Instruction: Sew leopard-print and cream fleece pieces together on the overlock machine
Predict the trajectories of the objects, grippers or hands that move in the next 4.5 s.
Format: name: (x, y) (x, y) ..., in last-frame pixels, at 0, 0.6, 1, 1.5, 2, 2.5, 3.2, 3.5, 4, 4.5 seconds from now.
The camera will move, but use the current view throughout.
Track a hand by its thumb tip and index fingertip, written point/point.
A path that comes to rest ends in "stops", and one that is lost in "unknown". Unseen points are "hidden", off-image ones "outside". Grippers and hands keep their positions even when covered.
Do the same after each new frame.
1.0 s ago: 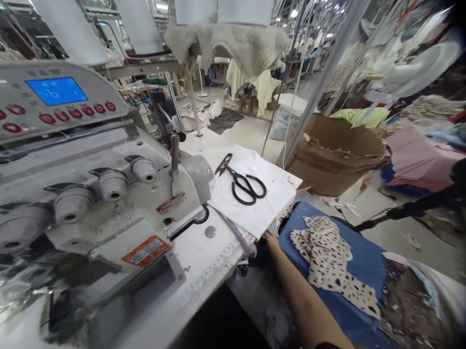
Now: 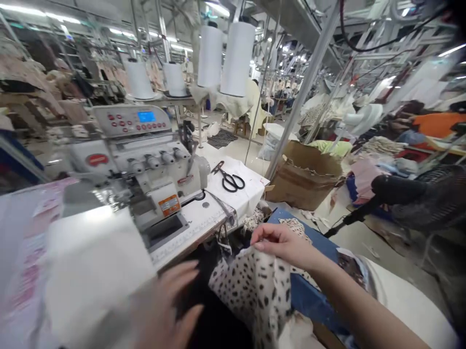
leopard-print fleece piece with white-trimmed ears: (255, 289) (220, 315) (207, 307) (203, 305) (220, 301) (213, 307) (209, 321) (212, 312) (212, 306) (214, 307)
right hand: (257, 246)/(255, 248) (244, 290)/(241, 293) outside/(230, 344) (225, 323)/(232, 319) (257, 299)/(252, 288) (258, 309)/(250, 298) (244, 316)/(239, 297) (264, 298)/(244, 292) (268, 289)/(245, 284) (268, 289)/(247, 287)

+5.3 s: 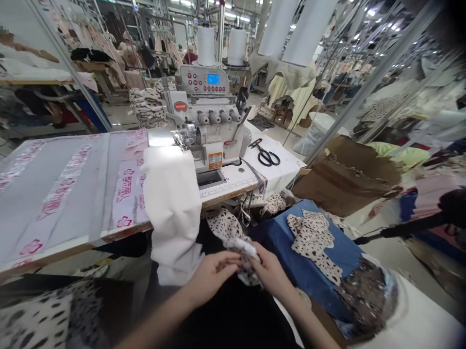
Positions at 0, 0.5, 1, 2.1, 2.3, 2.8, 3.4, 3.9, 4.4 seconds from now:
leopard-print fleece piece with white-trimmed ears: (237, 245) (288, 274) (296, 245) (139, 259) (102, 245) (152, 201) (158, 199) (161, 195) (168, 191)
right hand: (249, 257)/(241, 244) (296, 250)/(282, 238) (342, 202)/(322, 182) (258, 231)/(244, 219) (205, 291)/(184, 268) (197, 198)/(195, 190) (185, 207)/(193, 212) (181, 211)/(193, 215) (184, 200)/(198, 204)

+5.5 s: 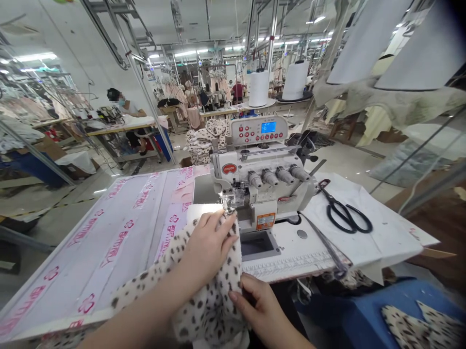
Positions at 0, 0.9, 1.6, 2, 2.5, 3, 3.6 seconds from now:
leopard-print fleece piece with white-trimmed ears: (204, 286) (204, 273) (206, 278) (200, 270) (192, 279) (199, 307) (197, 315)
cream fleece piece: (200, 213) (217, 346) (239, 304) (228, 334) outside outside outside
left hand: (233, 235)/(236, 216) (206, 197)/(212, 198) (200, 202)/(205, 193) outside outside outside outside
right hand: (232, 293)/(246, 306) (236, 262)/(252, 275) (234, 301)/(230, 287) outside/(209, 335) outside/(235, 314) outside outside

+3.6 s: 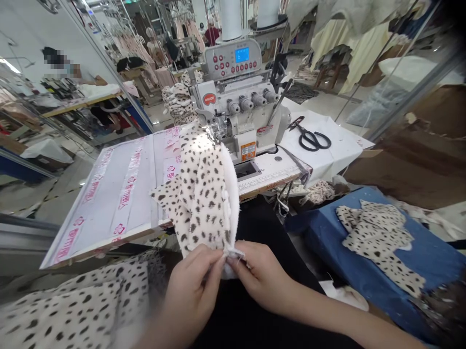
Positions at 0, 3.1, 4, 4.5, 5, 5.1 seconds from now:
leopard-print fleece piece with white-trimmed ears: (200, 197) (193, 172) (194, 156) (198, 148) (192, 147) (193, 146)
cream fleece piece: (232, 199) (236, 183) (233, 197) (237, 193) (230, 188) (228, 186)
right hand: (230, 259)/(230, 271) (243, 197)/(235, 207) (231, 179)/(223, 184) (233, 175)/(226, 183) (234, 168)/(224, 171) (234, 165)/(223, 167)

